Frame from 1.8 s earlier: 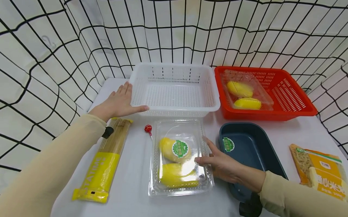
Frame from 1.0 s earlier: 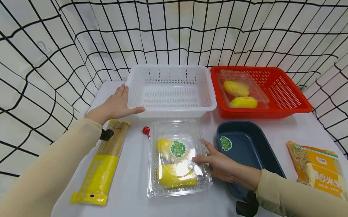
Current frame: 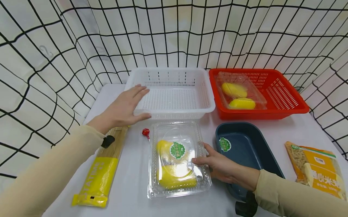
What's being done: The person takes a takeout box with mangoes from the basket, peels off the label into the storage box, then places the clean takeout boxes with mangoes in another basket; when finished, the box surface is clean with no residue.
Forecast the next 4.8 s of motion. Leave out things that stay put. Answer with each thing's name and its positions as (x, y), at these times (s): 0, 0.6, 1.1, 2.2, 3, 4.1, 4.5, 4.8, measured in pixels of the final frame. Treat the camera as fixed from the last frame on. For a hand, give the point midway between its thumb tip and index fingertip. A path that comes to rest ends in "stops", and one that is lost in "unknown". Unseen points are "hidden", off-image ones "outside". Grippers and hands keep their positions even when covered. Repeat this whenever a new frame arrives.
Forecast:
left hand: (145, 104) (172, 141) (170, 142) (162, 152) (161, 154) (159, 154) unknown
right hand: (188, 150) (189, 146) (186, 151) (182, 155) (185, 158) (167, 158) stops

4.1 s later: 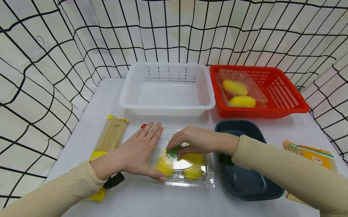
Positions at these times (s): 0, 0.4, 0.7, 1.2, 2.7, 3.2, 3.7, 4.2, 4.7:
right hand: (166, 155) (163, 156) (163, 156) (164, 156) (163, 152) (164, 151) (165, 148) (166, 145) (170, 142)

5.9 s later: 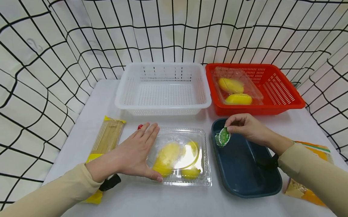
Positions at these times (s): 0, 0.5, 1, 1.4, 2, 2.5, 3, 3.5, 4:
round green label sticker: (224, 137) (227, 145) (230, 153) (229, 160) stops
right hand: (217, 129) (220, 137) (220, 146) (219, 152) (217, 153) (218, 154) (217, 149) (196, 129) (182, 132)

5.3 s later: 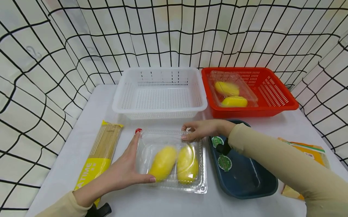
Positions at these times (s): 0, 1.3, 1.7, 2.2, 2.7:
clear plastic box of mangoes: (172, 161) (170, 166) (169, 167) stops
left hand: (142, 152) (140, 152) (139, 151) (138, 134) (125, 99)

